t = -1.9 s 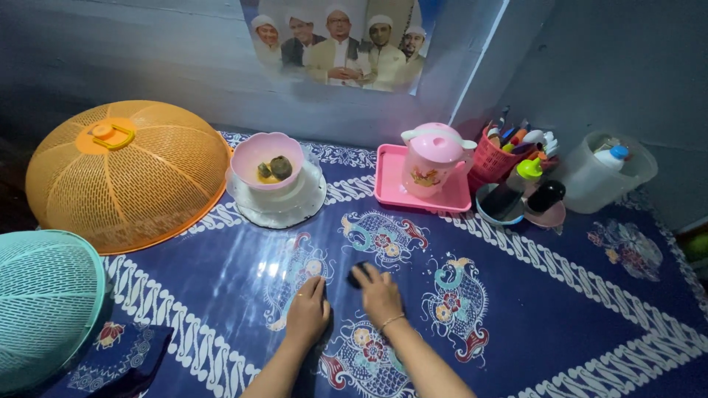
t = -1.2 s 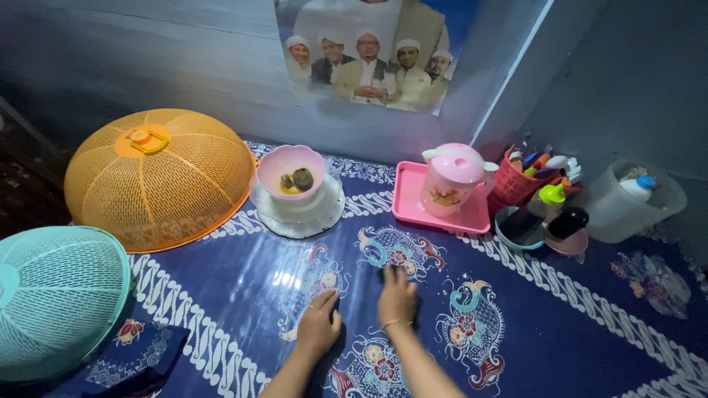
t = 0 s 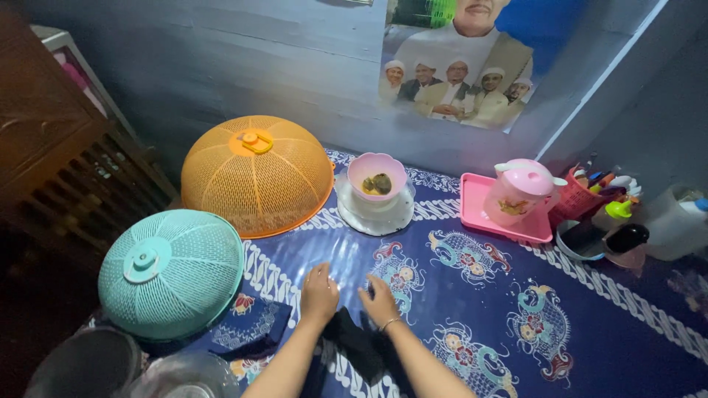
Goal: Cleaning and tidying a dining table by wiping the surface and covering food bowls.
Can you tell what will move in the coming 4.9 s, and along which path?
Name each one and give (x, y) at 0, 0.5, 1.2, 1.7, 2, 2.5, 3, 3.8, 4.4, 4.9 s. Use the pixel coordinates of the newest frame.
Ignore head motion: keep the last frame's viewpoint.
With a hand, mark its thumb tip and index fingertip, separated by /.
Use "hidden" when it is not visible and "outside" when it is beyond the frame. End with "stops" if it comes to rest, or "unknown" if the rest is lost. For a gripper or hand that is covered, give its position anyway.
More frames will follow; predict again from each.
left hand: (330, 282)/(326, 264) (346, 256)/(344, 238) (350, 243)/(350, 227) (348, 243)/(354, 229) (348, 242)/(354, 230) (348, 240)/(354, 229) (348, 239)/(355, 229) (348, 237)/(354, 227) (363, 229)/(340, 206) (369, 233)/(344, 208)
right hand: (359, 291)/(367, 276) (378, 256)/(389, 238) (385, 241)/(386, 234) (384, 239)/(387, 233) (384, 236)/(387, 232) (387, 236)/(384, 234) (387, 236)/(383, 233) (390, 234)/(392, 230) (398, 227)/(411, 209) (395, 220)/(402, 206)

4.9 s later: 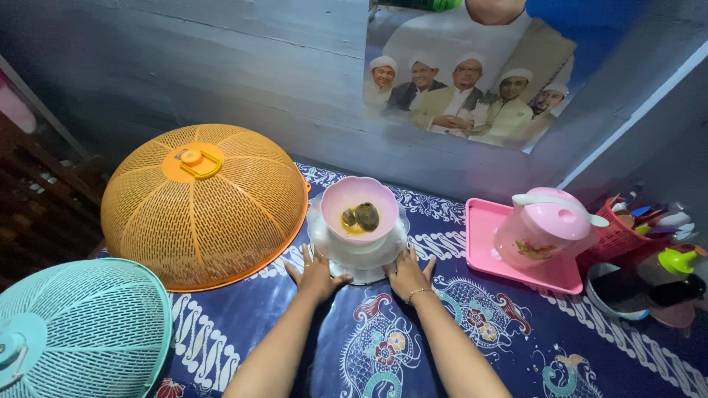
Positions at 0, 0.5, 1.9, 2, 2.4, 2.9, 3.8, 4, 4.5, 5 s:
white plate stacked with pink food bowl: (358, 228) (358, 231) (394, 304) (399, 310) (420, 325) (457, 342) (519, 354) (527, 354) (545, 352) (541, 345)
left hand: (352, 281)/(322, 247) (353, 282)/(323, 253) (381, 360)/(355, 309) (386, 366)/(361, 315) (404, 381)/(379, 330) outside/(413, 345) outside/(466, 353) outside/(475, 353) outside/(497, 353) (497, 381)/(488, 344)
right hand: (385, 263)/(394, 242) (383, 271)/(397, 249) (419, 358)/(429, 328) (423, 362)/(436, 333) (445, 378)/(460, 347) outside/(497, 366) outside/(559, 389) outside/(565, 393) outside outside/(591, 387)

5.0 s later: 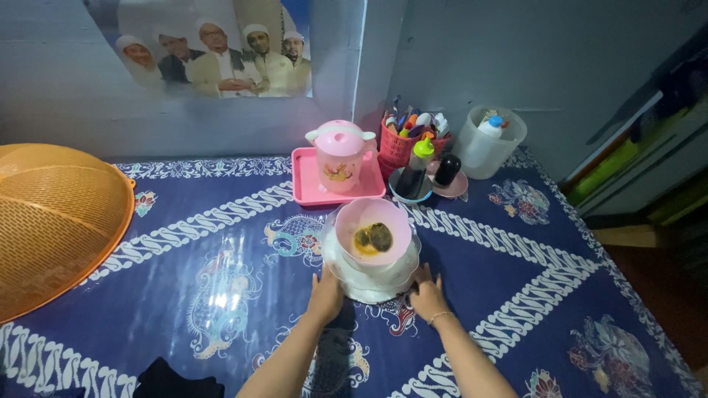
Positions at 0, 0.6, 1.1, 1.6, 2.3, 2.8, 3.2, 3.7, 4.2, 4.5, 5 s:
white plate stacked with pink food bowl: (372, 248) (375, 246) (378, 244) (384, 229) stops
left hand: (342, 287)/(332, 262) (334, 255)/(324, 246) (337, 259)/(322, 246) (313, 282)/(300, 265) (198, 353)/(191, 330) outside outside outside outside outside outside
right hand: (412, 290)/(412, 264) (417, 258)/(415, 254) (418, 257)/(420, 247) (401, 271)/(423, 269) (245, 331)/(272, 302) outside/(125, 361) outside outside (16, 380)/(63, 334) (11, 360)/(65, 326) (38, 342)/(67, 324)

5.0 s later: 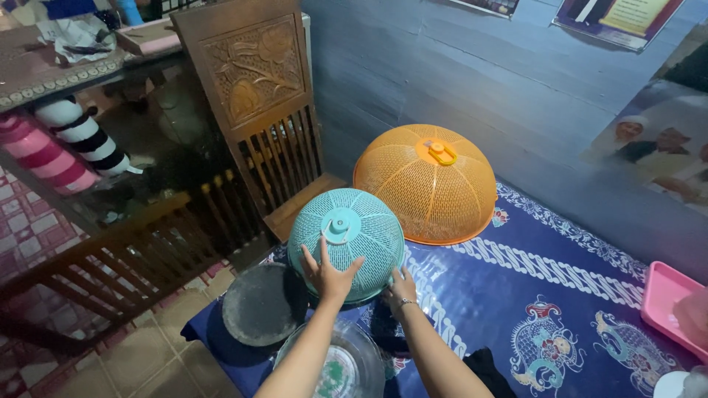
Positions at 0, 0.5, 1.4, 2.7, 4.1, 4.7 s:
black wiping cloth: (487, 374) (487, 374) (487, 374) (487, 374) outside outside
teal mesh food cover: (345, 245) (346, 246) (468, 309) outside outside outside
left hand: (365, 261)/(321, 236) (362, 261)/(319, 238) (501, 357)/(455, 310) outside outside outside
right hand: (394, 267)/(400, 264) (393, 271)/(399, 261) (521, 360)/(528, 346) outside outside outside

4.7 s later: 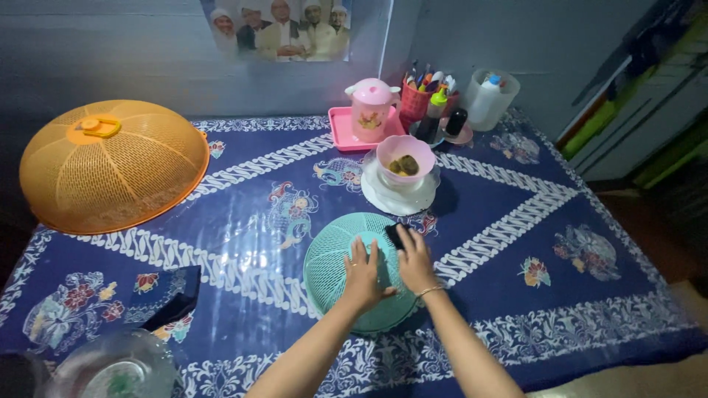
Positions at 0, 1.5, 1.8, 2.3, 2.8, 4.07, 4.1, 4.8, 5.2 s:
black wiping cloth: (396, 235) (389, 232) (346, 238) (270, 250) (217, 245) (302, 224) (306, 224) (392, 237) (417, 241)
teal mesh food cover: (363, 271) (360, 275) (326, 279) (266, 294) (240, 296) (277, 289) (280, 289) (351, 285) (366, 270)
left hand: (395, 293)/(372, 240) (385, 298)/(365, 242) (352, 300)/(325, 245) (297, 309)/(256, 261) (272, 304)/(228, 263) (303, 310)/(272, 257) (306, 310)/(276, 256) (373, 312)/(358, 254) (387, 294)/(371, 239)
right hand: (400, 251)/(399, 225) (393, 236)/(391, 222) (348, 243)/(343, 229) (279, 256)/(270, 240) (230, 248)/(218, 236) (306, 224)/(308, 217) (310, 224)/(313, 217) (394, 237)/(395, 227) (418, 246)/(419, 234)

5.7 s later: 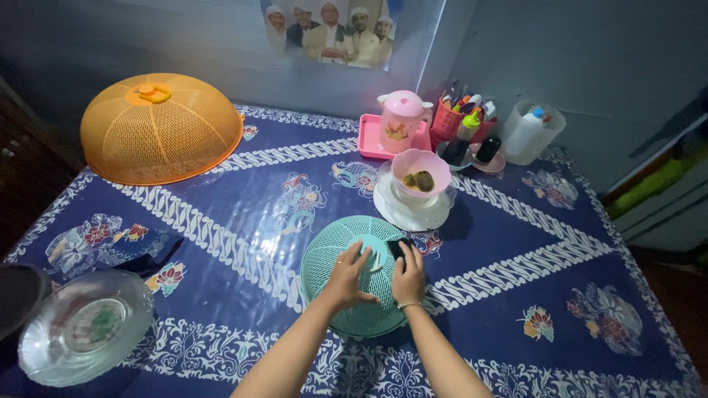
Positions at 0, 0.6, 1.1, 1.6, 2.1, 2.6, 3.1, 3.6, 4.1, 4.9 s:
black wiping cloth: (398, 249) (421, 271) (388, 249) (411, 265) (418, 279) (399, 282) (370, 245) (395, 239) (412, 262) (379, 238)
teal mesh food cover: (358, 275) (361, 276) (362, 274) (362, 275) (359, 277) (338, 274) (349, 276) (349, 276) (350, 278) (358, 280)
left hand: (376, 304)/(369, 245) (375, 306)/(369, 248) (373, 302)/(369, 246) (377, 305)/(371, 247) (381, 283)/(366, 246) (350, 251)/(343, 238) (360, 256)/(354, 240) (361, 258)/(354, 240) (362, 259)/(358, 242) (372, 260)/(363, 234)
right hand: (400, 257)/(401, 241) (421, 276)/(427, 269) (385, 263)/(388, 243) (407, 276)/(412, 259) (415, 284)/(426, 279) (394, 286)/(402, 276) (374, 260)/(369, 239) (396, 242)/(397, 231) (411, 266)/(415, 260) (383, 248)/(378, 231)

